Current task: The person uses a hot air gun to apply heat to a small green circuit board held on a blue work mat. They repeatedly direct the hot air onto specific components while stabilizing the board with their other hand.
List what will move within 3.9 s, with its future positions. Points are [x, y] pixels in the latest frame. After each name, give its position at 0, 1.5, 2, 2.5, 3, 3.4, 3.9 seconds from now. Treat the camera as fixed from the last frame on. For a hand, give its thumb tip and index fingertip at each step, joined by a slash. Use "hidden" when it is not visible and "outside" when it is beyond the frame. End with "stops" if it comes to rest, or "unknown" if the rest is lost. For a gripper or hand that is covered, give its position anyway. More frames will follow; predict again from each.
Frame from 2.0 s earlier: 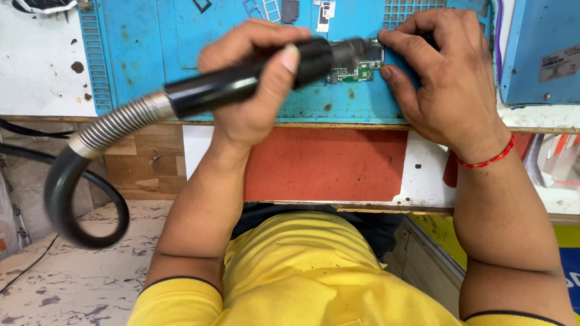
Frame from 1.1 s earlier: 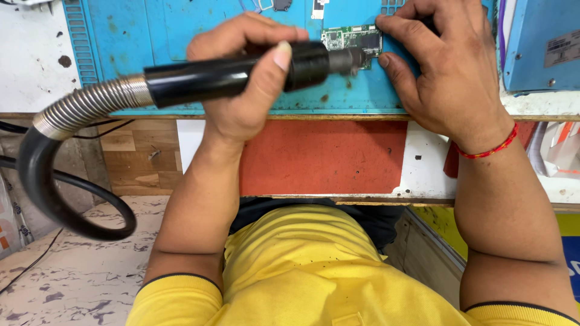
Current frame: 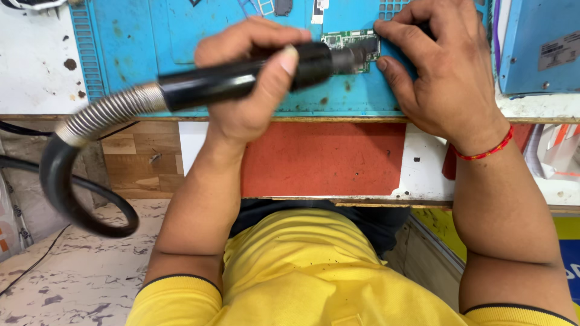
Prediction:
black hot air gun with hose: [234, 81] [248, 83] [242, 80] [242, 83] [238, 78] [240, 82] [240, 83]
left hand: [288, 55]/[293, 38] [300, 62]/[302, 43] [297, 55]/[301, 39] [288, 57]/[291, 37] [285, 48]/[286, 30] [290, 58]/[291, 39] [289, 58]/[296, 43]

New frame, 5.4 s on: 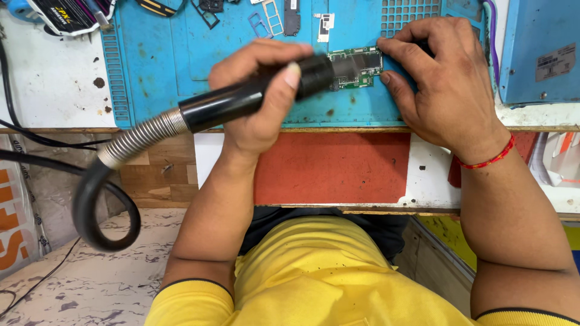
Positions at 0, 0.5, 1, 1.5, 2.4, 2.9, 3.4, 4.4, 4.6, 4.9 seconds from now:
black hot air gun with hose: [248, 98] [242, 92] [237, 93] [247, 101] [245, 99] [243, 98] [238, 99] [242, 99] stops
left hand: [290, 70]/[296, 54] [287, 65]/[291, 50] [282, 64]/[289, 50] [297, 81]/[303, 66] [290, 73]/[296, 64] [285, 66]/[290, 60] [282, 70]/[296, 54] [277, 66]/[281, 61] [278, 65]/[281, 58] [287, 69]/[295, 65]

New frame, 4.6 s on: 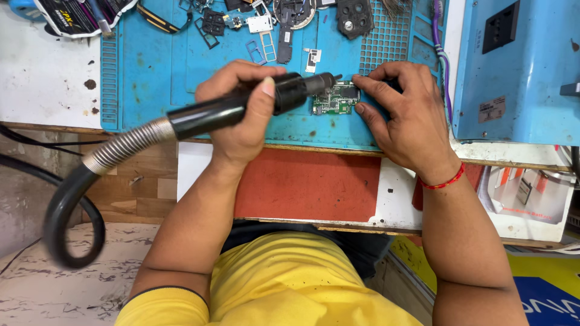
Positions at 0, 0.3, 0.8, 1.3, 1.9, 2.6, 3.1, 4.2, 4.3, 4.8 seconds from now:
black hot air gun with hose: [232, 109] [234, 106] [242, 112] [242, 105] [243, 102] [241, 100] [249, 108] [241, 107] stops
left hand: [269, 82]/[271, 77] [276, 87]/[283, 84] [286, 95]/[290, 84] [282, 81]/[282, 71] [282, 81]/[283, 73] [285, 83]/[290, 73] [295, 96]/[297, 87] [285, 90]/[289, 80] [283, 89]/[286, 79] [280, 86]/[284, 74]

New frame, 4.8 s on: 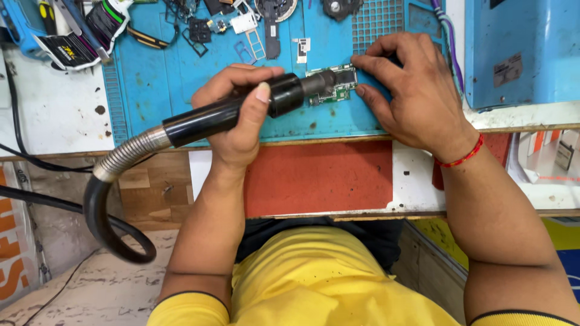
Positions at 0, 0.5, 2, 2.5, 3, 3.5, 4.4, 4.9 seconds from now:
black hot air gun with hose: [228, 113] [230, 119] [242, 115] [232, 109] [233, 109] [241, 116] [239, 115] [227, 107]
left hand: [264, 85]/[268, 71] [265, 90]/[269, 78] [280, 92]/[280, 73] [271, 82]/[271, 66] [278, 87]/[278, 75] [283, 92]/[282, 74] [279, 88]/[281, 72] [267, 85]/[274, 78]
right hand: [359, 90]/[359, 64] [358, 89]/[355, 64] [371, 84]/[365, 59] [368, 85]/[362, 61] [367, 87]/[362, 61] stops

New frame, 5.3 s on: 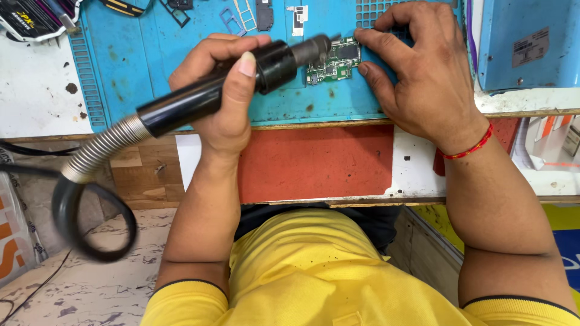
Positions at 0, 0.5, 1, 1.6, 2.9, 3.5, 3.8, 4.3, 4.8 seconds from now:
black hot air gun with hose: [211, 94] [208, 91] outside outside outside outside outside outside outside
left hand: [251, 63]/[258, 52] [253, 62]/[260, 38] outside outside outside outside outside outside outside
right hand: [367, 67]/[365, 40] [372, 65]/[366, 36] [372, 63]/[371, 30] [367, 69]/[372, 38] [371, 70]/[375, 41] [368, 69]/[368, 37] stops

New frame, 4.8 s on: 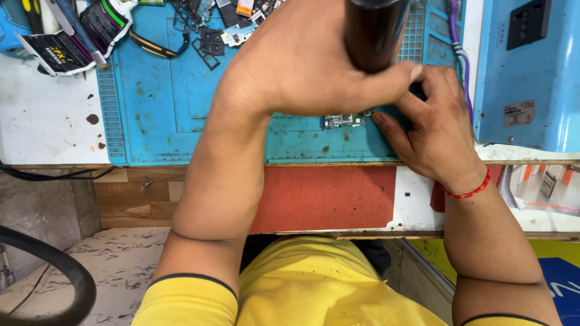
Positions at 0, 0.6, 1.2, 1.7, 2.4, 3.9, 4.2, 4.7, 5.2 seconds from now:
black hot air gun with hose: [372, 36] [358, 31] [359, 34] [362, 35] [363, 33] [352, 31] [357, 29] [262, 71] [242, 97]
left hand: [416, 74]/[385, 45] [405, 57]/[395, 42] [407, 71]/[384, 64] [405, 64]/[386, 53] [415, 56]/[402, 43] [414, 73]/[384, 62] [411, 71]/[382, 52] [300, 50]/[311, 39] [273, 73]/[289, 61]
right hand: [378, 118]/[383, 92] [377, 118]/[385, 95] [380, 118]/[387, 94] [380, 119]/[385, 98] [377, 117]/[384, 94] [378, 115]/[385, 91] [383, 112]/[388, 87] [389, 98]/[391, 70] [384, 104]/[385, 75]

